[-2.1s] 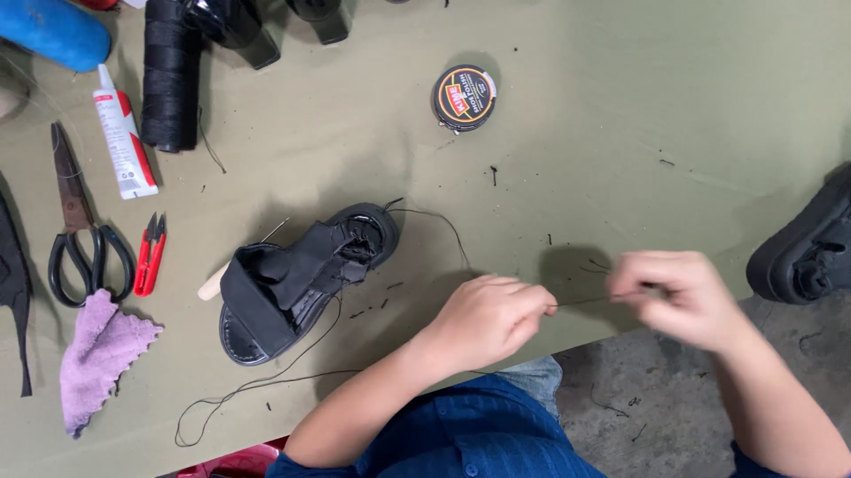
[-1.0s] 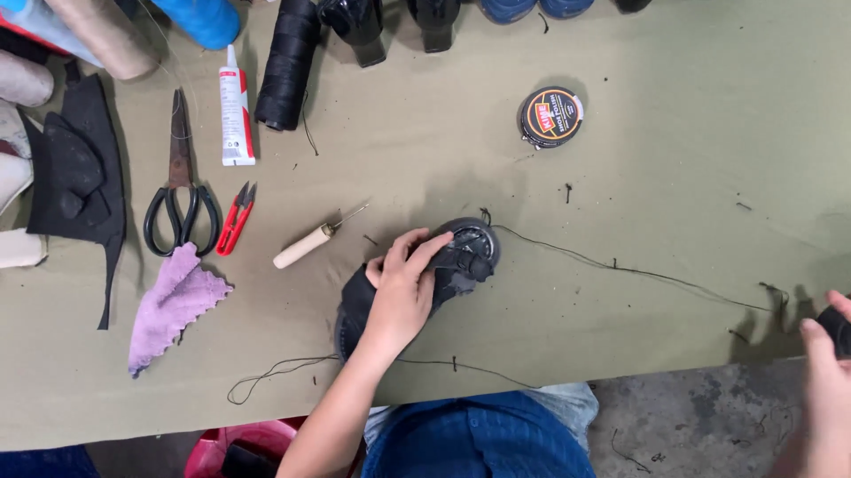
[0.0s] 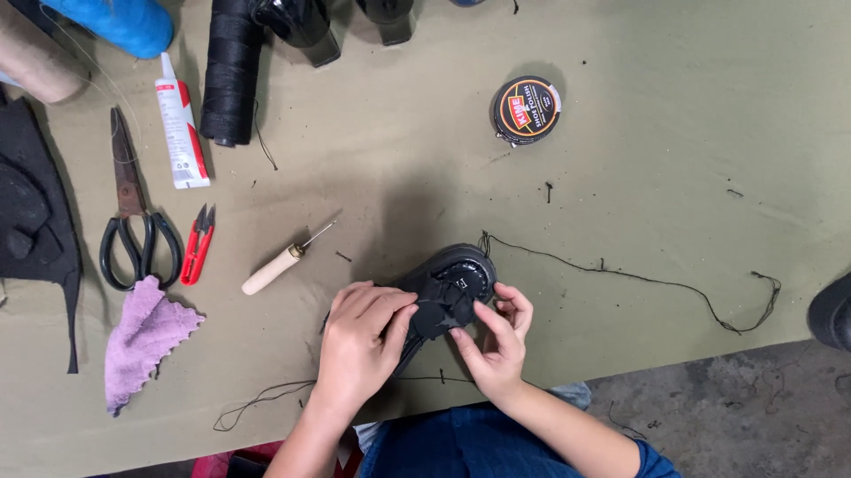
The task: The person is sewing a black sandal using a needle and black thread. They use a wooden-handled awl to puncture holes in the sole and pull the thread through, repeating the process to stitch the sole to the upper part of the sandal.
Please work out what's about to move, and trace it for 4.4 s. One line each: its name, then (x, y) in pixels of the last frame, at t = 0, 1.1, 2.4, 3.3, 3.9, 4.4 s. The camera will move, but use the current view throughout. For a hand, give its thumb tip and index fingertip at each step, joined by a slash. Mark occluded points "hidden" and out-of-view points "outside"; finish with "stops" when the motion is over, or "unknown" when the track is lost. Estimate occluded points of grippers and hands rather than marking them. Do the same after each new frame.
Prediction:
black sandal: (423, 305) (403, 319) (409, 305) (410, 303) (399, 317) (400, 319)
wooden-handled awl: (285, 260) (285, 260) (285, 260) (285, 260) (285, 260) (309, 289)
black thread: (632, 276) (632, 276) (530, 308) (590, 287) (630, 274) (630, 274)
left hand: (411, 306)/(414, 303) (479, 360)/(469, 367) (406, 306)/(406, 310) (392, 315)/(390, 309) (315, 303)/(324, 286) (300, 312)/(297, 285)
right hand: (457, 329)/(473, 309) (473, 356)/(451, 328) (555, 329)/(517, 318) unknown

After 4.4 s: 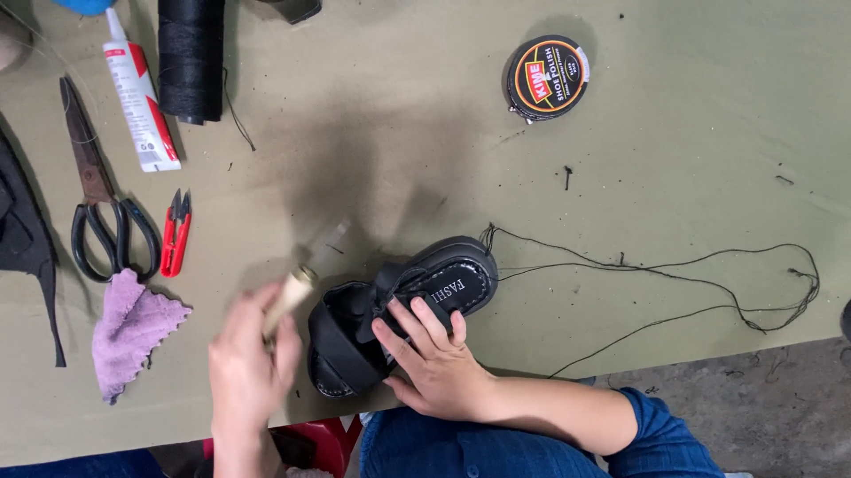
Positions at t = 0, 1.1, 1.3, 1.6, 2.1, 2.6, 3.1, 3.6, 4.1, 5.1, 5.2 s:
black sandal: (399, 309) (411, 297) (412, 299) (410, 298) (403, 314) (395, 322) (393, 326) (402, 306) (389, 326) (400, 271) (397, 282)
wooden-handled awl: (295, 292) (441, 313) (444, 309) (441, 308) (448, 311) (451, 305) (452, 302) (454, 299) (474, 281) (431, 249) (430, 257)
left hand: (287, 318)/(282, 288) (438, 333)/(429, 290) (443, 327)/(432, 286) (440, 322)/(428, 282) (445, 322)/(425, 283) (449, 313)/(427, 280) (453, 310)/(430, 278) (456, 310)/(436, 277) (482, 290)/(458, 260) (432, 259)/(444, 243) (429, 276)/(440, 248)
right hand: (389, 378)/(378, 325) (405, 369)/(383, 330) (402, 372)/(382, 328) (402, 370)/(385, 327) (409, 389)/(377, 356) (408, 388)/(382, 361) (424, 362)/(381, 361) (421, 352)/(374, 352) (434, 359)/(388, 358) (476, 307)/(470, 277) (492, 306)/(504, 253)

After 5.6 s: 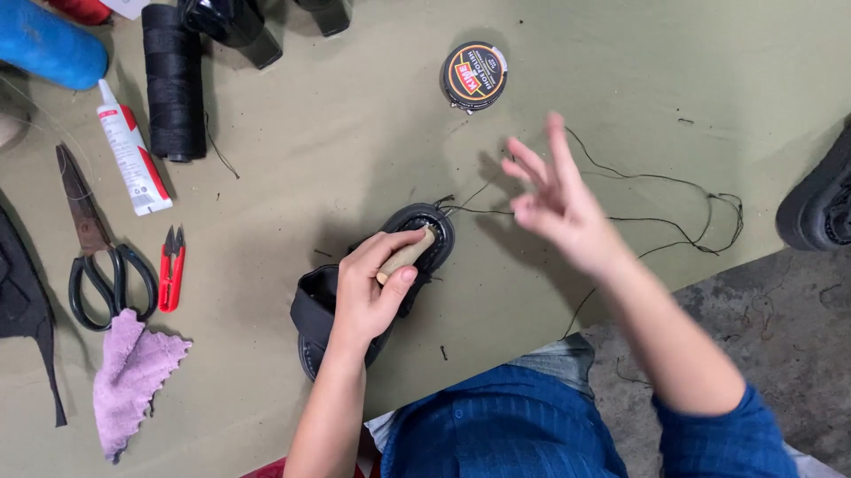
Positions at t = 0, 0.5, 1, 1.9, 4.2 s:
black sandal: (372, 285) (367, 286) (354, 289) (352, 284) (355, 279)
wooden-handled awl: (411, 251) (408, 256) (399, 259) (396, 260) (400, 251)
black thread: (612, 212) (557, 168) (500, 202) (503, 185) hidden
left hand: (413, 265)/(421, 238) (395, 269)/(413, 243) (385, 269)/(405, 244) (383, 269)/(404, 248) (390, 267)/(407, 245)
right hand: (515, 213)/(550, 125) (483, 191)/(477, 200) (498, 204)/(501, 204) (463, 173)/(450, 171) unknown

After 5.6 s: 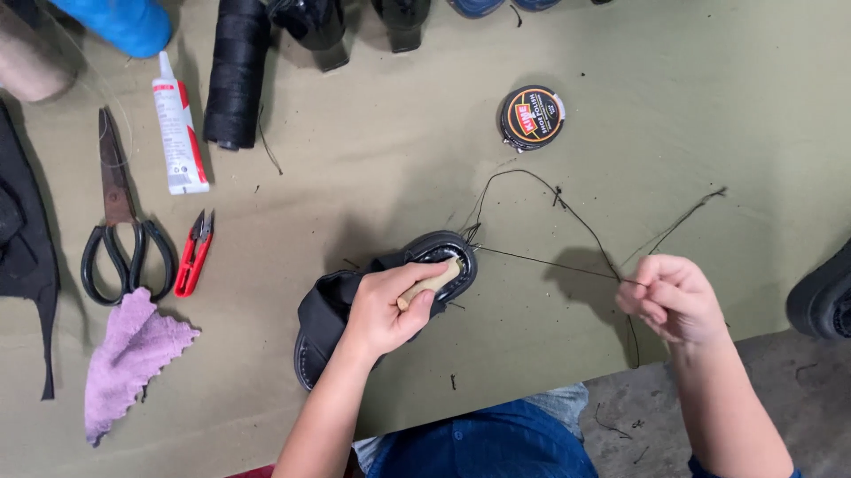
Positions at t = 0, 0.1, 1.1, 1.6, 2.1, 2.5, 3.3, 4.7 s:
black sandal: (382, 300) (386, 303) (401, 303) (396, 301) (394, 301) (393, 297) (396, 301) (403, 289)
black thread: (598, 272) (609, 266) (546, 205) (575, 208) (525, 172) (512, 175) (562, 203) (510, 225)
left hand: (430, 288)/(441, 268) (429, 289)/(442, 270) (416, 290)/(436, 276) (423, 288)/(439, 272) (424, 287)/(443, 270) (424, 285)/(442, 268) (446, 296)/(444, 252) (399, 316)/(412, 330)
right hand: (640, 289)/(639, 298) (679, 284)/(675, 288) (507, 241)/(500, 233) (705, 203)/(753, 177) (534, 161)/(520, 153) (510, 164)/(513, 164) (591, 168)/(579, 173) (499, 250)/(500, 260)

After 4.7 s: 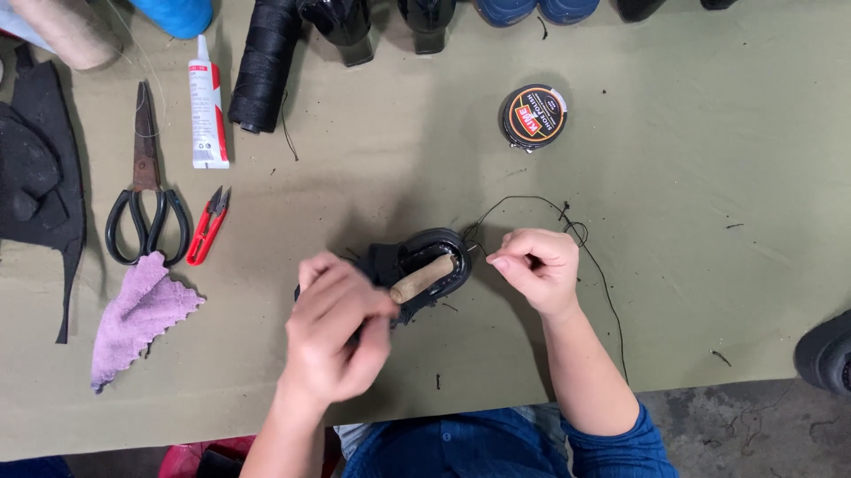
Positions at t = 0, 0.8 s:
black thread: (512, 232) (511, 254)
left hand: (381, 304)/(393, 320) (490, 264)/(499, 263)

